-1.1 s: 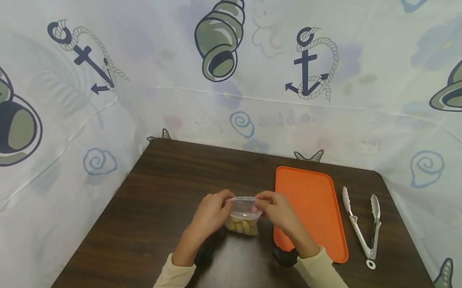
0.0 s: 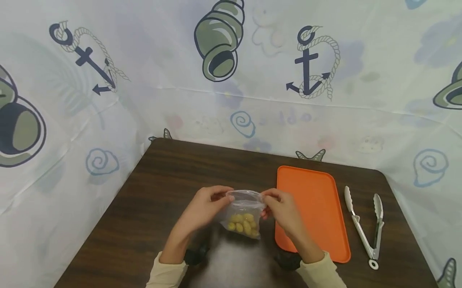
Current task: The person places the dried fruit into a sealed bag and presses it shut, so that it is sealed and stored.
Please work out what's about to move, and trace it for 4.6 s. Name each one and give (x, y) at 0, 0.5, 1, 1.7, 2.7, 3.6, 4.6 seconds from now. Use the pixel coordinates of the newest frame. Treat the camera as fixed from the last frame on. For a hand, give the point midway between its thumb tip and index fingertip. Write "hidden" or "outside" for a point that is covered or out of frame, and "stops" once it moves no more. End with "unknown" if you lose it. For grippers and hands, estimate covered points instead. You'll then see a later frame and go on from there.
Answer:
clear zip bag of yellow dried fruit: (243, 214) (248, 213) (243, 206) (249, 190) (244, 190) (246, 184) (249, 186)
left hand: (228, 195) (229, 193) (222, 187) (230, 174) (227, 170) (223, 195) (226, 174)
right hand: (253, 198) (258, 194) (257, 196) (250, 207) (259, 186) (263, 177) (267, 182)

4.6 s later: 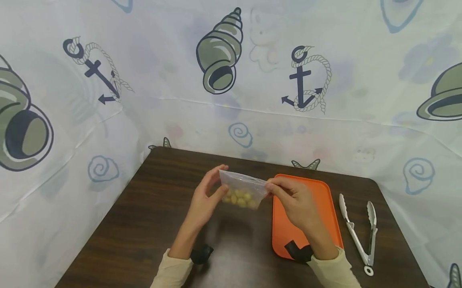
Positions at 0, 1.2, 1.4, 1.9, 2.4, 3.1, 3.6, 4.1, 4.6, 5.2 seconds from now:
clear zip bag of yellow dried fruit: (243, 190) (239, 216) (241, 220) (239, 223) (237, 226) (236, 227) (232, 256) (237, 231) (238, 225) (238, 226)
left hand: (221, 179) (225, 198) (229, 202) (234, 207) (230, 212) (215, 216) (208, 230) (219, 201) (220, 198) (222, 221)
right hand: (260, 188) (251, 203) (247, 204) (237, 211) (232, 214) (243, 220) (242, 233) (247, 210) (247, 205) (246, 219)

